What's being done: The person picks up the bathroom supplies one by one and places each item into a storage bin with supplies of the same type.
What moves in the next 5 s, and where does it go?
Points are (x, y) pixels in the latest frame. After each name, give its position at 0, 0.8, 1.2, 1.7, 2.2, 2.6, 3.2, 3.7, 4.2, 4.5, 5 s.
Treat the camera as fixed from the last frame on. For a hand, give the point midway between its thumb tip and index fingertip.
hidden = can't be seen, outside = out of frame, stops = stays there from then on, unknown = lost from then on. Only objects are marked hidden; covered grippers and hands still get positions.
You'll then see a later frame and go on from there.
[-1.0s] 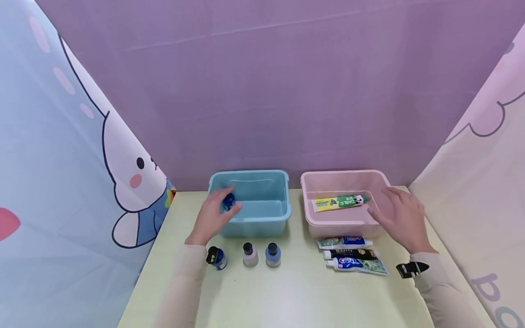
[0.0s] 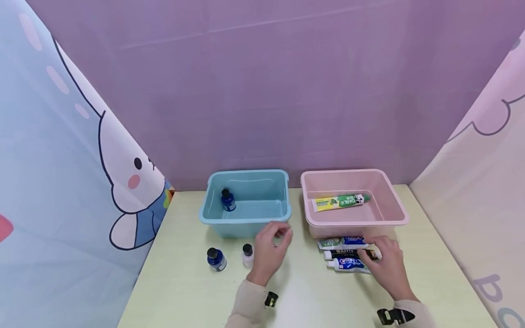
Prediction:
blue and white Crest toothpaste tube: (356, 265) (356, 265) (357, 266) (357, 268) (356, 268) (357, 269) (358, 270) (361, 265) (364, 257) (363, 253) (363, 245)
left hand: (290, 230) (309, 226) (309, 223) (310, 219) stops
right hand: (361, 248) (351, 265) (353, 267) (353, 268) (353, 269) (353, 270) (354, 272) (358, 267) (363, 258) (363, 255) (362, 246)

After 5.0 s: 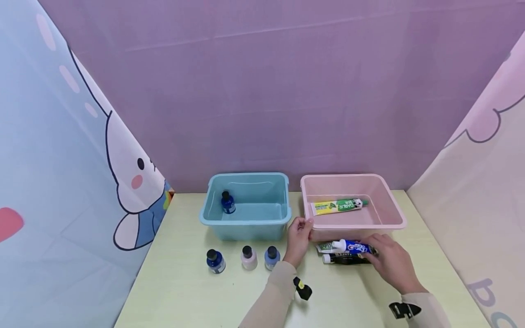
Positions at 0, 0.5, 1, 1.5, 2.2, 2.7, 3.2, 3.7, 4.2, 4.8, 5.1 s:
blue and white Crest toothpaste tube: (362, 248) (363, 239) (363, 230) (361, 222) (356, 213) (353, 210) (351, 205) (349, 200) stops
right hand: (361, 249) (362, 240) (363, 232) (359, 224) (355, 214) (352, 211) (347, 207) stops

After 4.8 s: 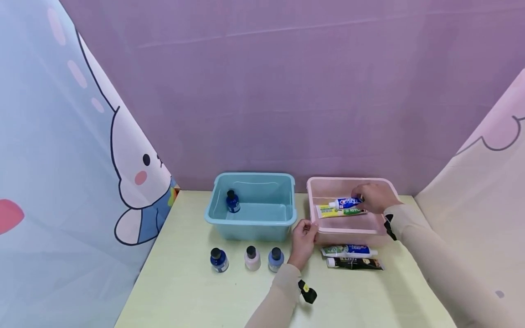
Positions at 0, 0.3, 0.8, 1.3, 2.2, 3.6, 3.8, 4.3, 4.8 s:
blue and white Crest toothpaste tube: (355, 202) (353, 204) (352, 204) (350, 205) (340, 221) stops
right hand: (354, 206) (354, 208) (353, 206) (351, 207) (350, 203) (359, 215) (360, 219) (363, 237) (359, 253)

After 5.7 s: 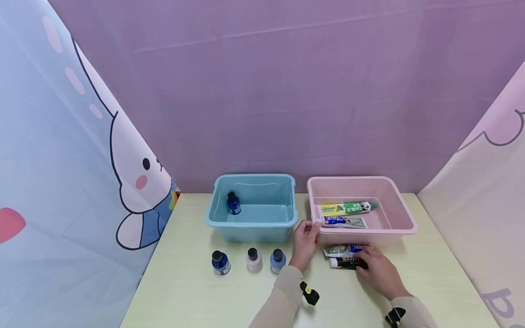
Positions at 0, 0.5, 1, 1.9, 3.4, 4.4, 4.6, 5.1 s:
black toothpaste tube: (356, 263) (357, 265) (358, 267) (358, 268) (366, 249) (369, 237) (370, 233) (368, 222)
right hand: (355, 263) (354, 264) (355, 267) (355, 269) (367, 251) (369, 239) (369, 235) (366, 223)

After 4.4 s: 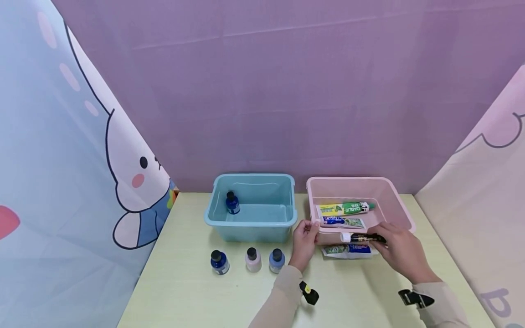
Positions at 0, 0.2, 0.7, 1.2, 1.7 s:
black toothpaste tube: (368, 238) (369, 234) (368, 223) (366, 211) (363, 204)
right hand: (368, 240) (368, 235) (365, 224) (363, 213) (361, 205)

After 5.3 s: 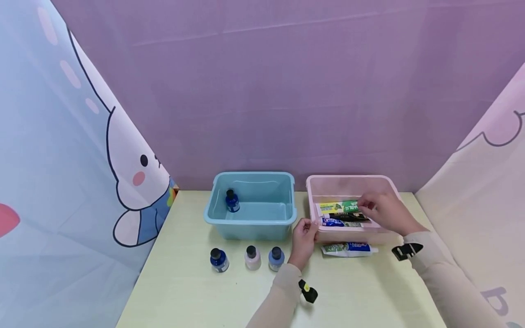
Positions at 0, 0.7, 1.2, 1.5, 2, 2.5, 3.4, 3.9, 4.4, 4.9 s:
green, blue and white toothpaste tube: (349, 249) (349, 249) (349, 249) (349, 249) (349, 249) (349, 249) (352, 263) (352, 262) (353, 262) (355, 259)
right hand: (358, 209) (370, 230) (361, 244) (355, 250) (349, 253) (349, 254) (351, 265) (351, 265) (352, 264) (356, 260)

